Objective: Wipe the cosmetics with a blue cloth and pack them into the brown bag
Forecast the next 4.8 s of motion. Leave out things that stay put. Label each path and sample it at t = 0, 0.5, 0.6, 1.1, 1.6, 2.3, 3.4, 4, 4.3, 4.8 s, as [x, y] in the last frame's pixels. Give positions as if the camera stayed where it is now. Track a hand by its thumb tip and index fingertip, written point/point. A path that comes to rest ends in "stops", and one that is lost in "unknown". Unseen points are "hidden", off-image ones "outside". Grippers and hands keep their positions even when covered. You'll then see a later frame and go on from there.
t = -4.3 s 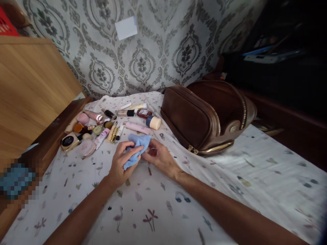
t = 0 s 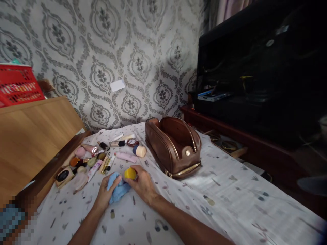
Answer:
blue cloth: [118, 188] [125, 179] [130, 175] [157, 154] [153, 162] [156, 159] [157, 162] [143, 177] [141, 177] [125, 169]
small jar with yellow lid: [130, 174] [137, 165] [142, 159] [176, 128] [161, 136] [160, 140] hidden hidden hidden hidden
left hand: [121, 176]/[117, 182] [129, 164]/[125, 171] [132, 159]/[131, 159] [147, 152]/[168, 138] [142, 160]/[160, 141] [147, 157]/[164, 138] [147, 163]/[161, 139] [136, 182]/[142, 172] [135, 181]/[140, 175] [119, 173]/[126, 164]
right hand: [126, 179]/[128, 167] [133, 169]/[133, 158] [139, 164]/[139, 151] [173, 130]/[173, 122] [162, 139]/[160, 137] [160, 144]/[159, 137] [162, 142]/[166, 149] [170, 168]/[167, 148] [143, 177]/[137, 168] [129, 174]/[128, 165]

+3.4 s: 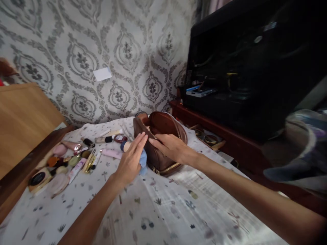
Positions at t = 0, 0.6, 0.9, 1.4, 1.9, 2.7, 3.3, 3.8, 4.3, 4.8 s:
blue cloth: [143, 161] [129, 175] [127, 176] [110, 168] [107, 169] [76, 162] [56, 157] [54, 158] [57, 150] [60, 149]
left hand: [133, 162]/[148, 136] [122, 181]/[129, 170] [121, 180]/[126, 173] [103, 173]/[112, 162] [103, 171]/[109, 168] unknown
right hand: [150, 139]/[154, 146] [156, 167]/[153, 147] [129, 178]/[122, 169] [115, 173]/[114, 164] [119, 173]/[117, 165] [119, 173]/[117, 167] [120, 173]/[118, 170] stops

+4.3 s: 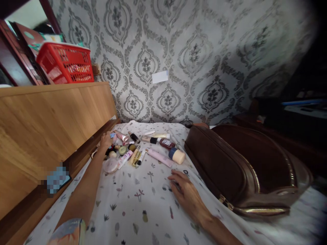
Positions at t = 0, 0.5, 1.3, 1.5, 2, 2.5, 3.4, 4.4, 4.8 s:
blue cloth: [112, 135] [114, 136] [111, 137] [114, 135] [168, 177] [170, 191] [159, 190] [154, 188] [159, 189]
dark red jar with amber lid: hidden hidden hidden hidden [172, 187] [168, 185] [164, 183] [169, 183] [170, 183]
left hand: [115, 137]/[111, 134] [117, 139]/[112, 136] [114, 143]/[111, 135] [116, 139]/[114, 133] [172, 183]/[173, 167] [170, 194]/[178, 185] [169, 195]/[163, 180] [162, 183]/[158, 186] [158, 189]/[161, 176]
right hand: [172, 181]/[167, 180] [171, 182]/[167, 180] [171, 183]/[167, 181] [171, 183]/[167, 181] [162, 192]/[163, 179] [160, 194]/[165, 182] [164, 194]/[163, 173] [163, 191]/[164, 173] [164, 190]/[163, 173]

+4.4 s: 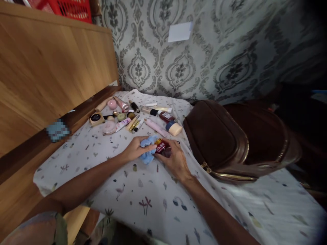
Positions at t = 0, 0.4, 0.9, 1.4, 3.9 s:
dark red jar with amber lid: [162, 147] [163, 147] [161, 144] [153, 155] [161, 144]
left hand: [156, 145]/[151, 147] [151, 150]/[156, 141] [153, 140]/[152, 138] [155, 141]/[150, 141] [158, 158]/[160, 136]
right hand: [155, 152]/[159, 139] [156, 152]/[159, 139] [162, 148]/[160, 139] [150, 165]/[150, 144] [165, 140]/[161, 143]

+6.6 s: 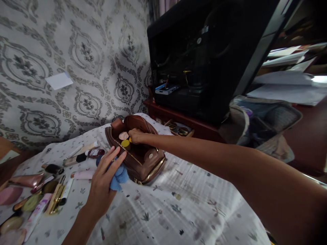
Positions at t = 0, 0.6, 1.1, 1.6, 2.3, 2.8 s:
blue cloth: [119, 176] [120, 176] [119, 177] [120, 177] [106, 190] [98, 202]
left hand: [115, 171]/[126, 153] [115, 172]/[126, 152] [113, 174]/[126, 153] [111, 175]/[126, 153] [97, 195]/[110, 167] [90, 211]/[95, 185]
right hand: [130, 145]/[130, 138] [128, 142]/[130, 139] [123, 143]/[126, 134] [122, 137]/[122, 130] [127, 177]/[145, 184] [95, 200]/[91, 189]

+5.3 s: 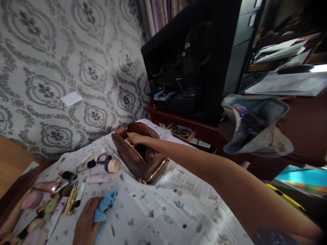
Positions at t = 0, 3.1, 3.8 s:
blue cloth: [105, 206] [99, 215] [99, 200]
right hand: [121, 134]/[123, 132] [108, 212]/[105, 212] [109, 192]/[100, 188]

